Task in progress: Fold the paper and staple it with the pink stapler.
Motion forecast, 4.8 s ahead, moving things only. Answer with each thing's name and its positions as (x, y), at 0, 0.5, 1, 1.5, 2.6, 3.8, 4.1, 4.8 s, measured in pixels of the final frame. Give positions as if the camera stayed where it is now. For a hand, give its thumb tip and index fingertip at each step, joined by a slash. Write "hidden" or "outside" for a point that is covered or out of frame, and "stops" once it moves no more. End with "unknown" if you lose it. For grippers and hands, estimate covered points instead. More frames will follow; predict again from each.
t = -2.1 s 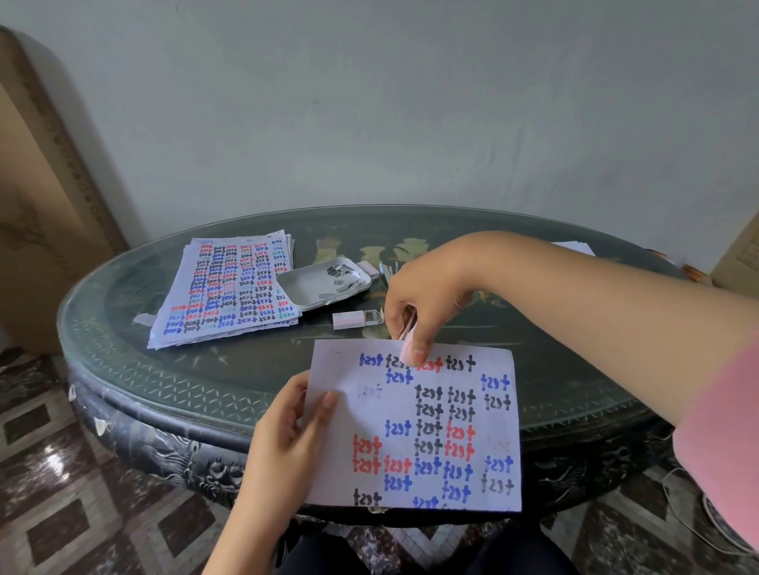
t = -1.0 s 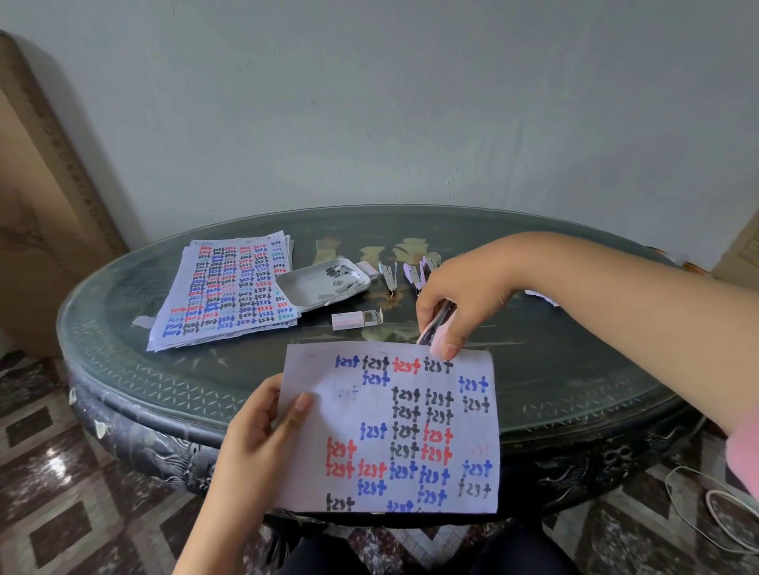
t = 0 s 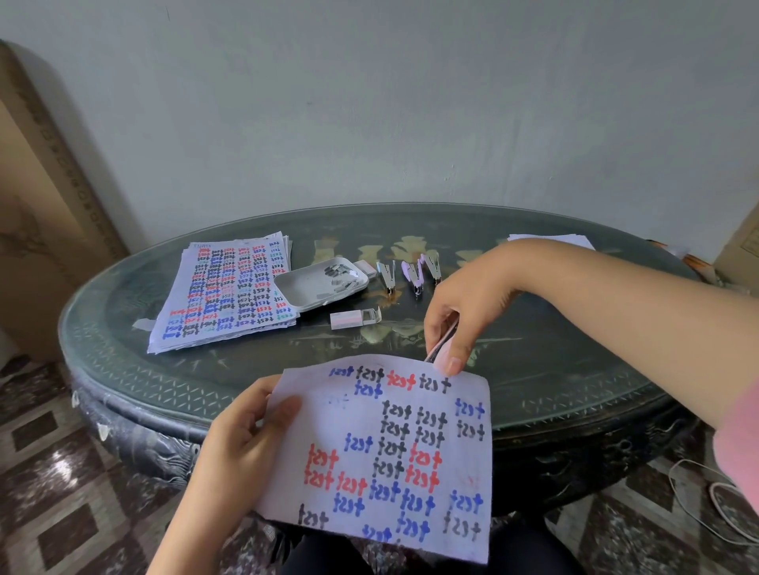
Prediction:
white paper with sparse colored writing: (379, 453) (376, 464) (376, 450) (378, 434) (358, 413) (570, 265) (559, 263) (548, 265)
pink stapler: (445, 347) (444, 355) (448, 355) (446, 346) (473, 349) (484, 372) hidden hidden
left hand: (291, 406)/(313, 394) (287, 410)/(310, 402) (286, 406)/(309, 397) (293, 410)/(304, 396) (280, 397)/(288, 387) (557, 259)/(512, 240) (539, 266)/(523, 249) (527, 269)/(512, 255)
right hand: (447, 376)/(433, 366) (444, 385)/(432, 375) (445, 388)/(438, 378) (442, 374)/(438, 357) (460, 354)/(467, 342) (632, 275)/(625, 262) (623, 263)/(607, 273) (585, 281)/(597, 273)

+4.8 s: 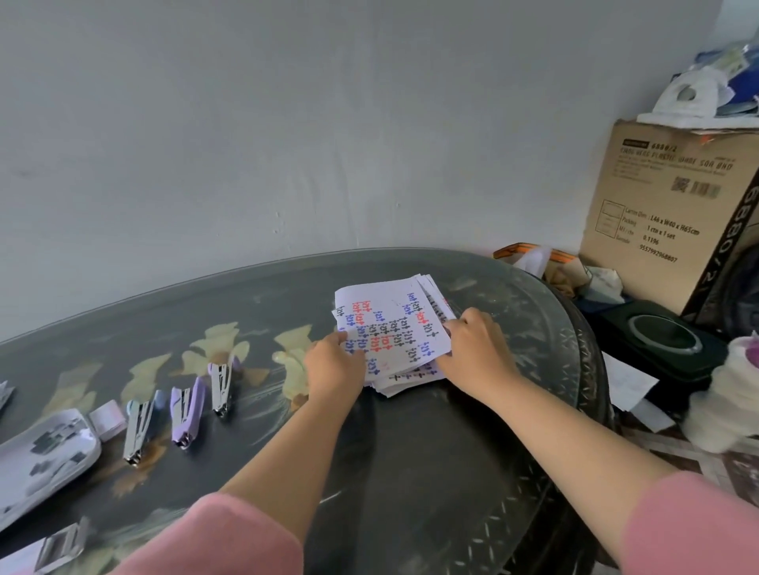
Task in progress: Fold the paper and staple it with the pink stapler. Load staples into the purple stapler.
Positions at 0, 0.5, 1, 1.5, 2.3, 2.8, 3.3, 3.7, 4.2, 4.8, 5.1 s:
white paper with sparse colored writing: (391, 328) (401, 326) (398, 326) (415, 327) stops
pink stapler: hidden hidden hidden outside (269, 368) stops
gray stapler with purple tip: (222, 385) (222, 385) (222, 385) (222, 385) (222, 385) (220, 381) outside outside outside outside outside
small closed pink box: hidden (481, 299) (433, 328) stops
left hand: (356, 351)/(339, 331) (369, 345)/(350, 328) (366, 357)/(348, 329) outside outside outside outside outside outside outside outside
right hand: (432, 349)/(446, 330) (481, 310)/(496, 315) (426, 342)/(445, 321) outside (252, 380)/(285, 384) (224, 393)/(249, 377) outside outside outside outside outside

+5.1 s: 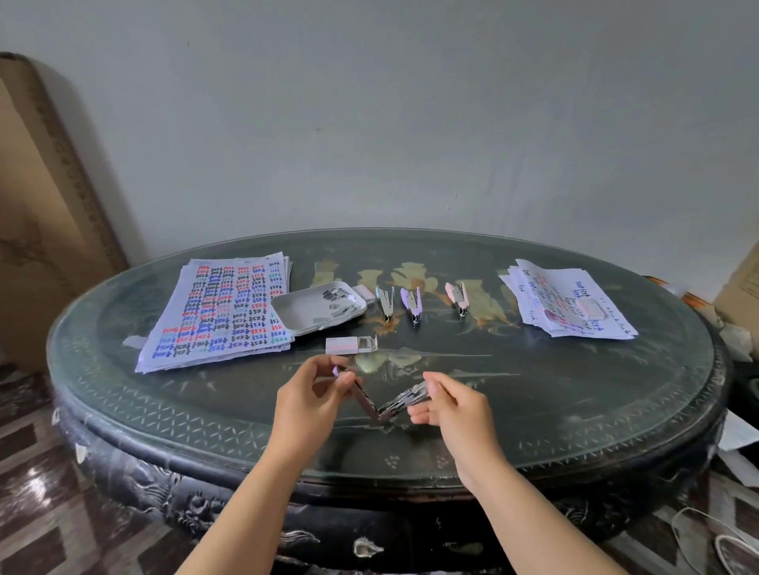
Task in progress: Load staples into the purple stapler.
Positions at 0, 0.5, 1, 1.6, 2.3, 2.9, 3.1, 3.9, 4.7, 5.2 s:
gray stapler with purple tip: (382, 410) (379, 401) (404, 407) (383, 412) (370, 413) (374, 412) (372, 413) (374, 413) (391, 406) (392, 405)
short strip of staples: hidden hidden hidden hidden hidden hidden hidden hidden (385, 376) (356, 319)
left hand: (347, 379)/(348, 371) (337, 418)/(327, 413) (371, 416)/(362, 417) (349, 417)/(350, 405) (350, 418)/(346, 411) (350, 417)/(345, 412) (349, 418)/(345, 411) (349, 418)/(345, 412) (353, 416)/(351, 405) (296, 374)/(287, 353)
right hand: (433, 388)/(421, 375) (441, 391)/(436, 386) (398, 395)/(417, 358) (391, 414)/(382, 409) (388, 417)/(367, 409) (392, 403)/(355, 405) (394, 404)/(359, 408) (389, 395)/(364, 407) (387, 377)/(392, 375) (357, 314)/(361, 322)

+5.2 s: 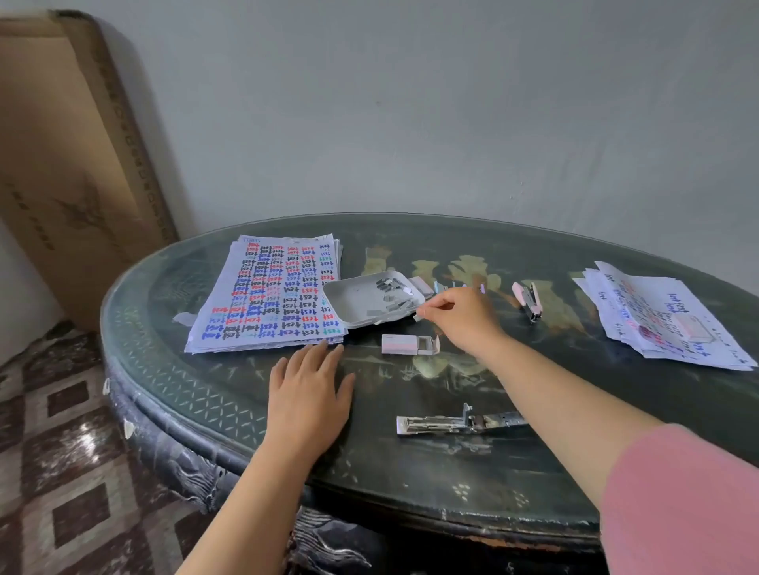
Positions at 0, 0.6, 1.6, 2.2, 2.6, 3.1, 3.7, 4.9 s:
gray stapler with purple tip: (463, 423) (463, 423) (463, 423) (463, 423) (463, 423) (463, 423) (463, 423) (430, 423)
short strip of staples: (419, 317) (394, 303) hidden hidden hidden hidden hidden hidden
strip of silver staples: hidden hidden hidden hidden hidden hidden (417, 332) (420, 419)
left hand: (353, 373)/(341, 347) (348, 378)/(334, 360) (350, 377)/(335, 353) (350, 376)/(335, 350) (350, 376)/(335, 349) (350, 376)/(335, 348) (350, 376)/(337, 347) (417, 432)/(410, 414)
right hand: (421, 312)/(424, 321) (399, 296)/(403, 303) (424, 345)/(446, 341) (425, 336)/(423, 340) (420, 342)/(412, 333) (418, 339)/(409, 331) (421, 331)/(422, 332) (432, 429)/(417, 403)

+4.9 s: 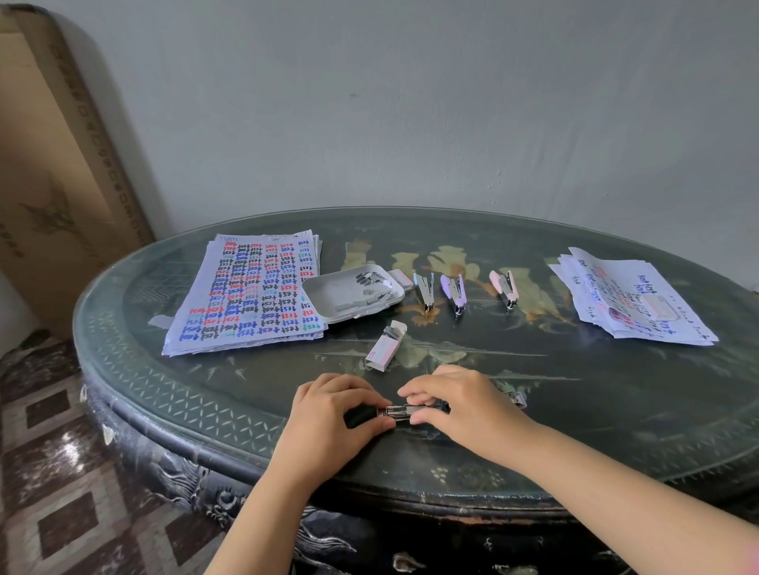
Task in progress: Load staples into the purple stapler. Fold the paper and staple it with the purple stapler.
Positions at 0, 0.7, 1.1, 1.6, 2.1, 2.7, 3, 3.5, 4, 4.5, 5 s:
gray stapler with purple tip: (409, 413) (407, 413) (410, 414) (427, 410) (450, 409) (430, 408) (425, 419) (476, 403) (548, 393) stops
white paper with dense colored writing: (249, 289) (249, 289) (249, 289) (249, 289) (249, 289) (249, 289) (249, 289) (249, 289) (249, 289) (253, 289) (215, 293)
left hand: (396, 421)/(390, 405) (396, 421)/(390, 405) (395, 422)/(390, 405) (394, 422)/(389, 407) (395, 420)/(390, 408) (407, 461)/(403, 387) (408, 448)/(397, 400) (410, 442)/(394, 394) (383, 400)/(381, 392) (219, 297)/(176, 313) (160, 292)/(150, 296)
right hand: (411, 418)/(396, 393) (416, 423)/(415, 422) (419, 426)/(411, 414) (436, 413)/(434, 403) (486, 417)/(493, 406) (426, 440)/(423, 401) (416, 453)/(414, 412) (473, 423)/(475, 414) (460, 364)/(470, 349) (281, 332)/(287, 324) (290, 334)/(298, 329)

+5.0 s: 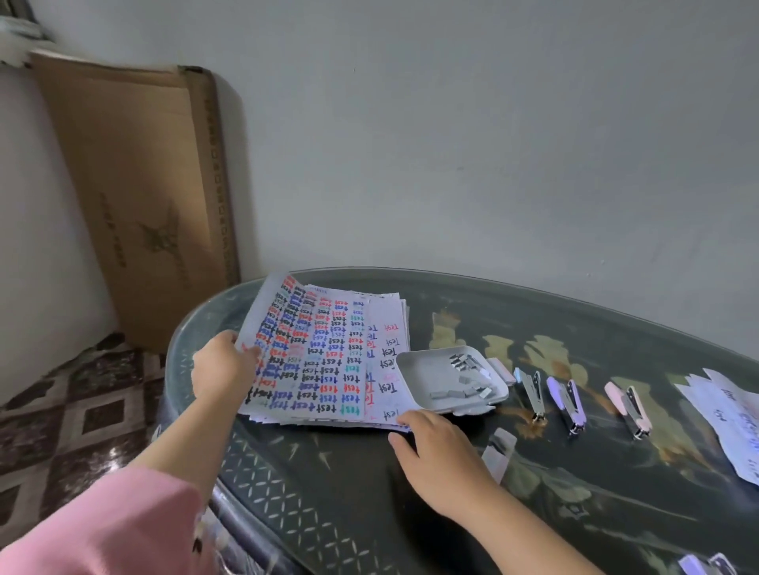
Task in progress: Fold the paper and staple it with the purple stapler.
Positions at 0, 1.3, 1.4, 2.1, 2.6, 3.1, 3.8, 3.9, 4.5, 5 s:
white paper with dense colored writing: (305, 351) outside outside outside outside outside outside outside outside outside
left hand: (257, 345)/(246, 346) outside outside outside/(476, 551) (501, 547)/(463, 513) (496, 560)/(476, 529) outside/(552, 537) outside/(535, 533) outside/(486, 535) outside
right hand: (391, 428)/(395, 418) outside outside outside outside outside outside/(623, 561) outside/(636, 562) outside outside

